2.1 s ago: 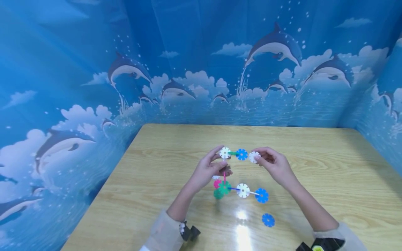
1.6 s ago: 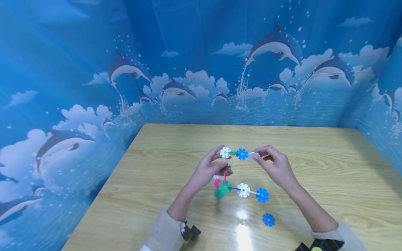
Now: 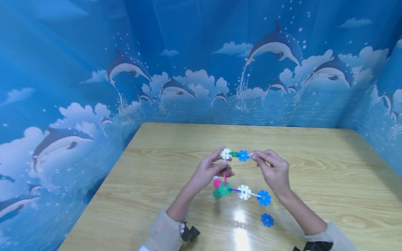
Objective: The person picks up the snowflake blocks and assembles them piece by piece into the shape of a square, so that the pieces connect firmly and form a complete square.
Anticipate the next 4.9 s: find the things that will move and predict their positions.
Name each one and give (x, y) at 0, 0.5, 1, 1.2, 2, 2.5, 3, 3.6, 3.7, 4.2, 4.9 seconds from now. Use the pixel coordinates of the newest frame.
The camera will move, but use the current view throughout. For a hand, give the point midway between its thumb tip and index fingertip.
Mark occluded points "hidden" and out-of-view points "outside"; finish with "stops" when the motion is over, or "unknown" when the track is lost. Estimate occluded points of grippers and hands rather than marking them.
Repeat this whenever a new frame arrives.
blue snowflake block: (268, 220) (268, 220) (268, 220) (268, 220) (268, 220) (268, 220) (268, 220) (268, 220) (268, 220) (267, 217) (268, 201)
right hand: (252, 157) (252, 158) (251, 157) (251, 157) (250, 156) (258, 159) (262, 200) (264, 217) (265, 218) (267, 218) (266, 203)

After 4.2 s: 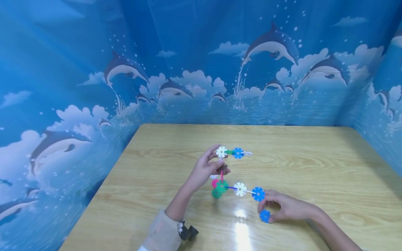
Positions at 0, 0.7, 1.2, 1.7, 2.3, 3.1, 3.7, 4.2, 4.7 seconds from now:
blue snowflake block: (265, 216) (265, 200) (264, 176) (259, 157) (257, 155) stops
right hand: (265, 217) (264, 202) (261, 176) (256, 154) (255, 149) stops

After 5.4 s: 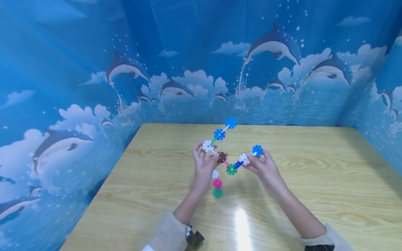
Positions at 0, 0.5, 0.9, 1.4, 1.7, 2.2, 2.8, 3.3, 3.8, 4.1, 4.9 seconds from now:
multicolored snowflake block assembly: (219, 135) (223, 139) (223, 145) (218, 159) (220, 163) (220, 163) (213, 157) (208, 152) stops
white snowflake block: (225, 129) (229, 132) (226, 138) (217, 150) (219, 153) (219, 153) (211, 148) (204, 144) stops
blue snowflake block: (231, 123) (234, 127) (229, 131) (219, 142) (219, 146) (220, 147) (211, 141) (203, 137) stops
pink snowflake block: (217, 183) (217, 183) (217, 183) (217, 183) (217, 183) (217, 183) (217, 183) (217, 183) (217, 183) (217, 183) (237, 165)
left hand: (211, 148) (217, 152) (221, 153) (219, 150) (218, 150) (218, 149) (209, 142) (202, 139) stops
right hand: (255, 151) (254, 150) (258, 148) (253, 153) (253, 155) (252, 155) (253, 150) (243, 161) (221, 180) (217, 185) (238, 166)

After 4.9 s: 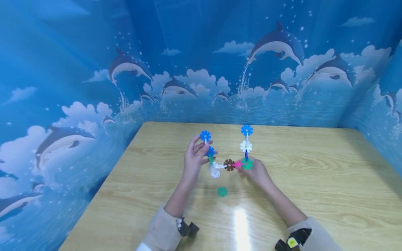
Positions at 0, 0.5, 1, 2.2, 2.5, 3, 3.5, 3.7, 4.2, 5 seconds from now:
multicolored snowflake block assembly: (210, 152) (213, 154) (215, 155) (231, 168) (233, 170) (235, 173) (235, 174) (235, 175) (236, 175) (213, 157)
white snowflake block: (207, 143) (209, 145) (212, 146) (229, 158) (232, 161) (234, 162) (234, 163) (234, 164) (235, 163) (210, 147)
blue snowflake block: (205, 136) (207, 138) (211, 139) (230, 151) (233, 153) (235, 154) (235, 156) (236, 156) (235, 156) (209, 140)
pink snowflake block: (239, 165) (266, 146) (273, 141) (256, 148) (251, 152) (248, 155) (246, 157) (246, 157) (246, 157) (219, 139)
left hand: (205, 139) (207, 140) (210, 142) (228, 154) (232, 157) (234, 156) (234, 156) (235, 156) (235, 157) (210, 141)
right hand: (239, 166) (265, 144) (270, 139) (252, 149) (247, 154) (244, 158) (244, 158) (243, 158) (242, 158) (253, 152)

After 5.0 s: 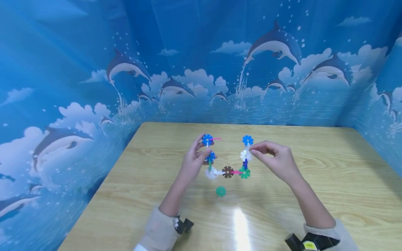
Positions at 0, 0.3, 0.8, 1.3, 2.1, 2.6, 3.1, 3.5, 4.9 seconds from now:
multicolored snowflake block assembly: (210, 157) (200, 150) (202, 151) (203, 152) (203, 152) (205, 153) (211, 157) (219, 162) (229, 171)
white snowflake block: (208, 147) (196, 141) (198, 142) (199, 142) (200, 143) (202, 144) (208, 147) (217, 152) (229, 161)
blue snowflake block: (207, 140) (195, 134) (197, 135) (197, 135) (198, 136) (200, 137) (207, 140) (217, 145) (230, 153)
pink snowflake block: (216, 139) (204, 132) (205, 133) (206, 133) (207, 133) (210, 135) (216, 139) (226, 144) (239, 155)
green snowflake block: (221, 192) (221, 192) (221, 191) (223, 187) (231, 184) (250, 166) (266, 149) (265, 147) (248, 156)
left hand: (207, 141) (195, 135) (197, 135) (198, 136) (199, 136) (201, 137) (208, 141) (216, 146) (230, 154)
right hand: (250, 151) (233, 180) (218, 194) (219, 189) (228, 186) (248, 167) (262, 147) (261, 143) (244, 153)

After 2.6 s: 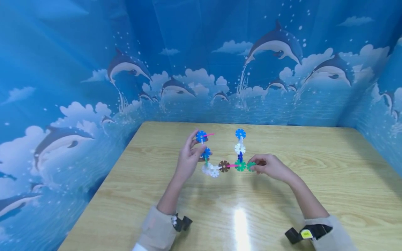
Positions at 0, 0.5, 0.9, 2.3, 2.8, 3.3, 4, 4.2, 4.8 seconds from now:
multicolored snowflake block assembly: (206, 153) (212, 157) (220, 162) (230, 171) (230, 172) (228, 171) (216, 161) (211, 157) (208, 155)
white snowflake block: (203, 144) (209, 147) (218, 152) (229, 161) (229, 162) (228, 161) (214, 150) (208, 147) (206, 145)
blue snowflake block: (201, 137) (208, 140) (218, 145) (231, 153) (230, 154) (230, 153) (214, 143) (208, 140) (205, 138)
pink snowflake block: (210, 135) (217, 139) (227, 144) (240, 155) (239, 156) (238, 155) (223, 143) (216, 140) (213, 137)
green snowflake block: (251, 166) (267, 149) (266, 148) (249, 156) (249, 158) (247, 157) (232, 143) (225, 139) (222, 136)
left hand: (202, 137) (209, 141) (217, 146) (231, 154) (231, 155) (230, 154) (215, 144) (208, 140) (205, 138)
right hand: (249, 167) (263, 147) (262, 143) (245, 153) (244, 156) (242, 154) (267, 140) (265, 141) (226, 169)

